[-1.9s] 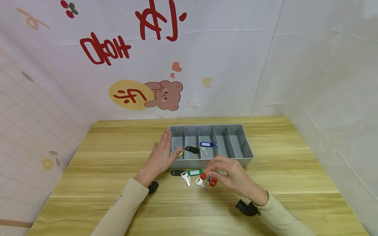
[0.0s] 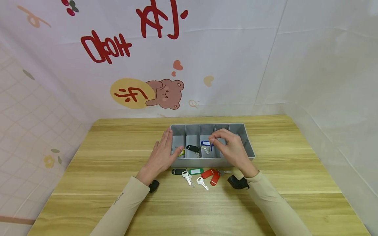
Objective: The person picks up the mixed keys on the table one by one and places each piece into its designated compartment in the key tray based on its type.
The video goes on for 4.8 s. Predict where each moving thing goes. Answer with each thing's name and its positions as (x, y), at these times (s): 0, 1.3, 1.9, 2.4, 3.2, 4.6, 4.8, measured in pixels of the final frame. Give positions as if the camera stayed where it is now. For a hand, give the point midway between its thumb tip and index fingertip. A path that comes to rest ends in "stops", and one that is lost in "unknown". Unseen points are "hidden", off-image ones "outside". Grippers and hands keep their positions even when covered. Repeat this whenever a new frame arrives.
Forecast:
right hand: (211, 141) (210, 140) (214, 140) (221, 152) (224, 171) (216, 176) (217, 176)

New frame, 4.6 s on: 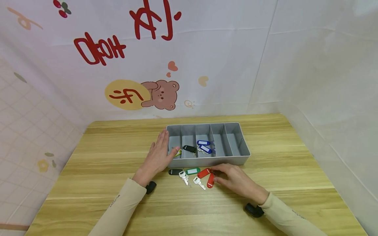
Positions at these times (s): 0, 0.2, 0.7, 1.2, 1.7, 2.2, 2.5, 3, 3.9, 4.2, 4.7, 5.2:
key with red tag: (211, 180) (211, 180) (212, 183) (215, 186) (217, 184) (217, 179) (219, 174) (220, 169) (225, 154) (225, 151) (224, 147) (222, 144)
right hand: (213, 175) (213, 175) (213, 178) (215, 179) (218, 177) (221, 174) (222, 173) (224, 168) (230, 152) (230, 148) (229, 143) (227, 139)

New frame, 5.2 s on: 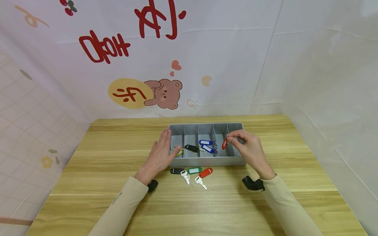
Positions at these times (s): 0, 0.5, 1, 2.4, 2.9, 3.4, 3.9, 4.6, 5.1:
right hand: (229, 139) (227, 138) (225, 138) (220, 148) (210, 166) (201, 178) stops

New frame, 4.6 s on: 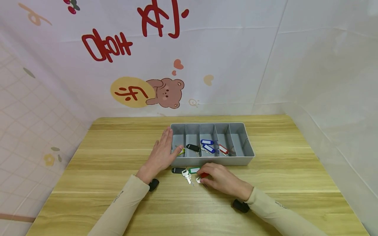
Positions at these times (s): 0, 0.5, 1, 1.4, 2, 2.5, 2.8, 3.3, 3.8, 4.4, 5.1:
key with red tag: (203, 178) (203, 179) (203, 183) (204, 183) (207, 181) (211, 178) (213, 176) (216, 172) (221, 164) (227, 155) (229, 145)
right hand: (199, 179) (200, 179) (202, 179) (203, 179) (206, 177) (211, 175) (214, 173) (217, 169) (223, 161) (228, 151) (231, 139)

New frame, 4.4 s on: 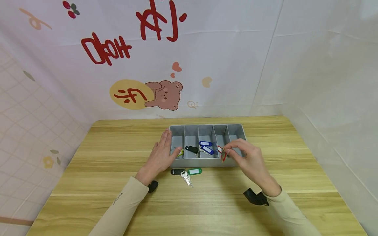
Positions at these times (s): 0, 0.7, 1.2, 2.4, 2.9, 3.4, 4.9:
key with red tag: (224, 155) (227, 146) (226, 143) (221, 146) stops
right hand: (226, 152) (229, 140) (228, 138) (223, 143) (224, 141) (218, 151) (187, 179)

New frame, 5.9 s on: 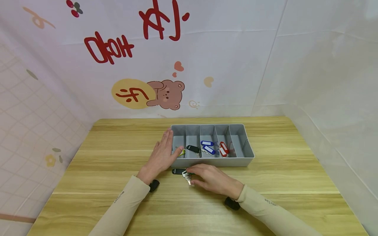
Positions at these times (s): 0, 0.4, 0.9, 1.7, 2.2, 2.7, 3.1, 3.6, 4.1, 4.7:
key with green tag: (193, 174) (192, 175) (193, 176) (192, 183) (197, 180) (207, 175) (215, 168) (226, 158) (235, 153) (244, 146)
right hand: (189, 177) (189, 178) (191, 179) (193, 180) (198, 177) (206, 172) (216, 166) (230, 156) (240, 150) (248, 141)

